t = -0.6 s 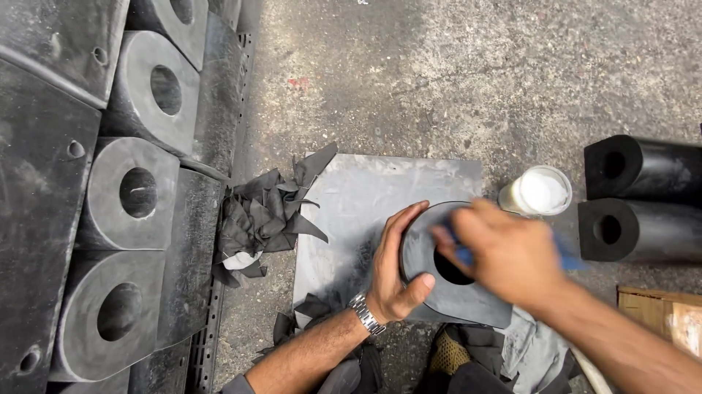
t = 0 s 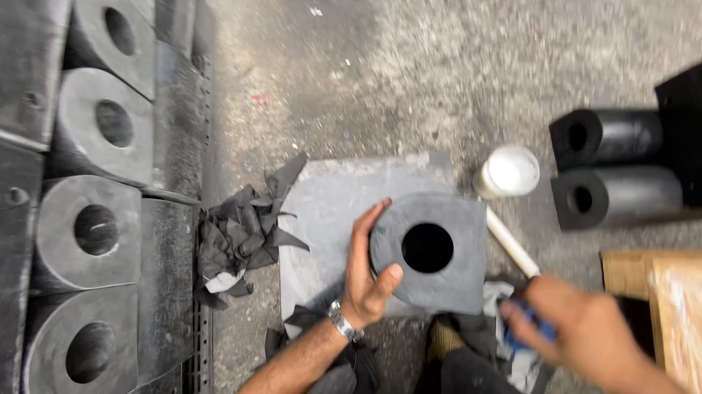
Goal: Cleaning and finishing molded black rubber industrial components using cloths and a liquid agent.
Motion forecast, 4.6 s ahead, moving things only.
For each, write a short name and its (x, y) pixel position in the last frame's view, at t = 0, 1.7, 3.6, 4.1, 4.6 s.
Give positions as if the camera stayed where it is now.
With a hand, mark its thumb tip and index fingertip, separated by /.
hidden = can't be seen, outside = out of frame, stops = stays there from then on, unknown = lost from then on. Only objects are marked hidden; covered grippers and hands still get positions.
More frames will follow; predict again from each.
black rubber D-shaped component: (428, 252) (463, 323) outside stops
black rubber D-shaped component: (682, 126) (682, 126) (682, 126) outside outside
blue cloth: (529, 323) hidden (521, 347) stops
left hand: (394, 267)/(377, 203) (374, 256)/(377, 259) unknown
right hand: (501, 311)/(530, 309) outside (527, 296)/(526, 292) outside outside

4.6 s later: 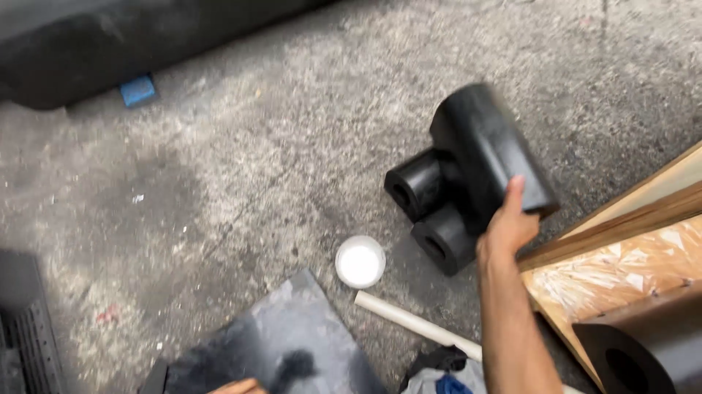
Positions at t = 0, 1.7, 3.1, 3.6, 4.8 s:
black rubber D-shaped component: (491, 155) (368, 350) outside outside outside
dark grey cloth bundle: hidden hidden outside outside (381, 331)
right hand: (522, 177)/(522, 182) outside outside outside/(218, 369) (369, 392)/(372, 330)

